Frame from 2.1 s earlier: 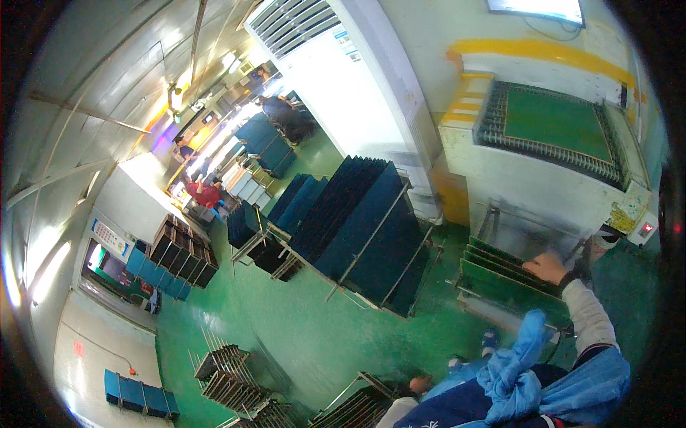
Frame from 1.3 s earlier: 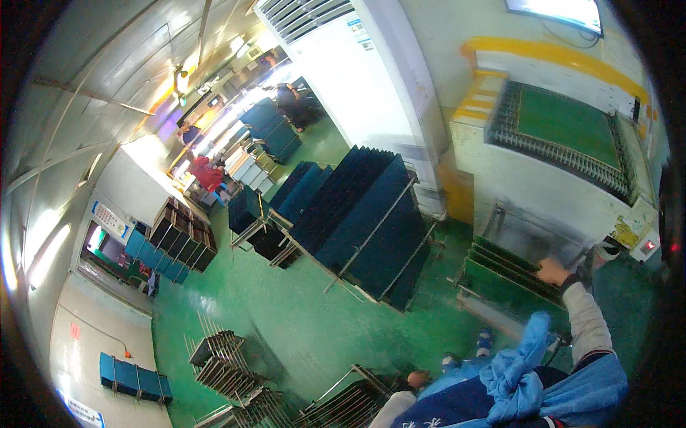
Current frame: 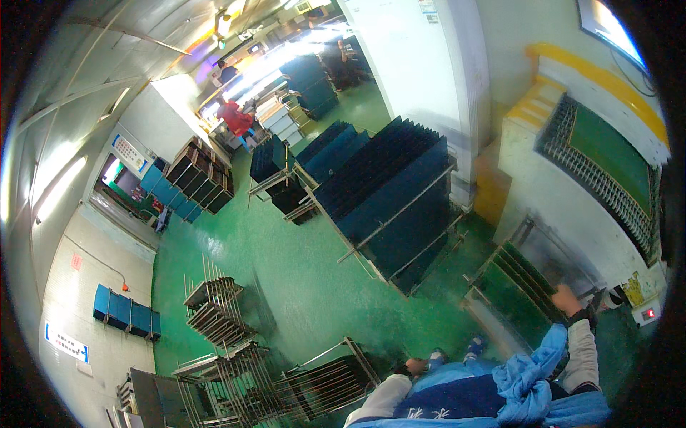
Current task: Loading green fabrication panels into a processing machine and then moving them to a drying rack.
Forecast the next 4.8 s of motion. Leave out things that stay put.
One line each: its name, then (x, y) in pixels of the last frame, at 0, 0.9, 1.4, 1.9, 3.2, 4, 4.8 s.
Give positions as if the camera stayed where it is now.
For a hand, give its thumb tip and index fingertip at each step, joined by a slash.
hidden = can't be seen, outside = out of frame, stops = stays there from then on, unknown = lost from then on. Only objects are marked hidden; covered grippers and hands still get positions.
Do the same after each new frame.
green fabrication panel: (533, 273) (533, 270) (535, 270) (534, 271) (649, 200) (640, 186) (633, 170)
left hand: (422, 372)/(425, 364) (428, 362)/(427, 366) (427, 361)/(425, 364) (427, 361)/(421, 360) (530, 355)/(533, 345) (583, 326)/(585, 308) (436, 345)/(435, 339)
right hand: (554, 295)/(556, 292) (551, 296)/(554, 292) (551, 296)/(555, 290) (550, 296)/(554, 290) (653, 244)/(653, 239) (616, 243)/(615, 249) (611, 227)/(610, 231)

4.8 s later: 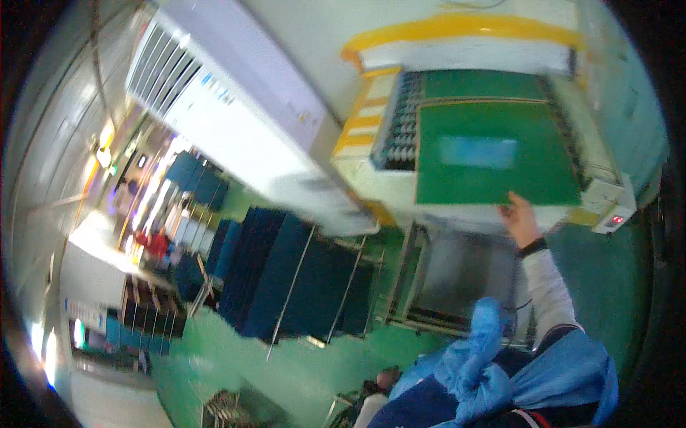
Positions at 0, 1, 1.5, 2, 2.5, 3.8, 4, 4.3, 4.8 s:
green fabrication panel: (491, 153) (453, 217) (280, 399) stops
green fabrication panel: (445, 316) (445, 316) (445, 316) (445, 316) (438, 311) (444, 296) (449, 292) (445, 295) (441, 299)
left hand: (400, 373)/(397, 368) (403, 368)/(405, 371) (405, 369)/(405, 372) (402, 374)/(407, 378) (401, 382)/(403, 387) stops
right hand: (512, 195)/(513, 198) (515, 176)/(510, 178) (475, 237)/(472, 242) (462, 315)/(461, 308) (465, 318)/(470, 314) (477, 304)/(481, 298) (485, 303)/(491, 296) (481, 305)/(483, 295) (476, 310)/(477, 302)

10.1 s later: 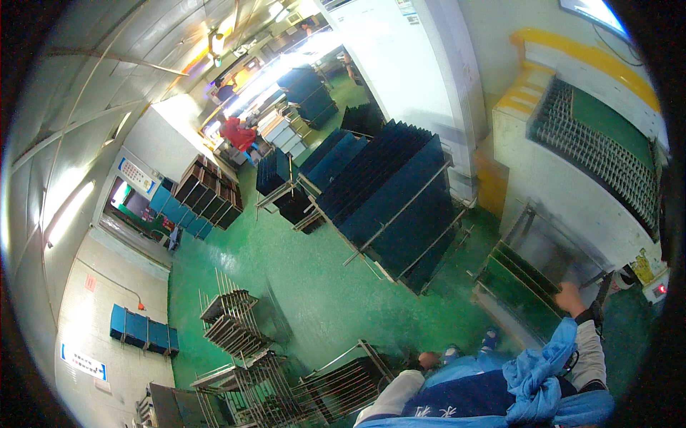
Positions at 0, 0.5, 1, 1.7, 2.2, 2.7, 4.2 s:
green fabrication panel: (530, 271) (531, 271) (529, 271) (534, 274) (561, 265) (631, 189) (611, 166)
left hand: (443, 360)/(439, 359) (444, 352)/(440, 360) (443, 356)/(439, 360) (442, 361)/(442, 359) (446, 348)/(444, 348) (440, 350)/(443, 344) (590, 311)/(582, 296)
right hand: (557, 296)/(560, 289) (556, 295)/(560, 291) (558, 297)/(560, 289) (559, 299)/(564, 294) (606, 283)/(614, 267) (662, 233)/(663, 227) (608, 199)/(600, 201)

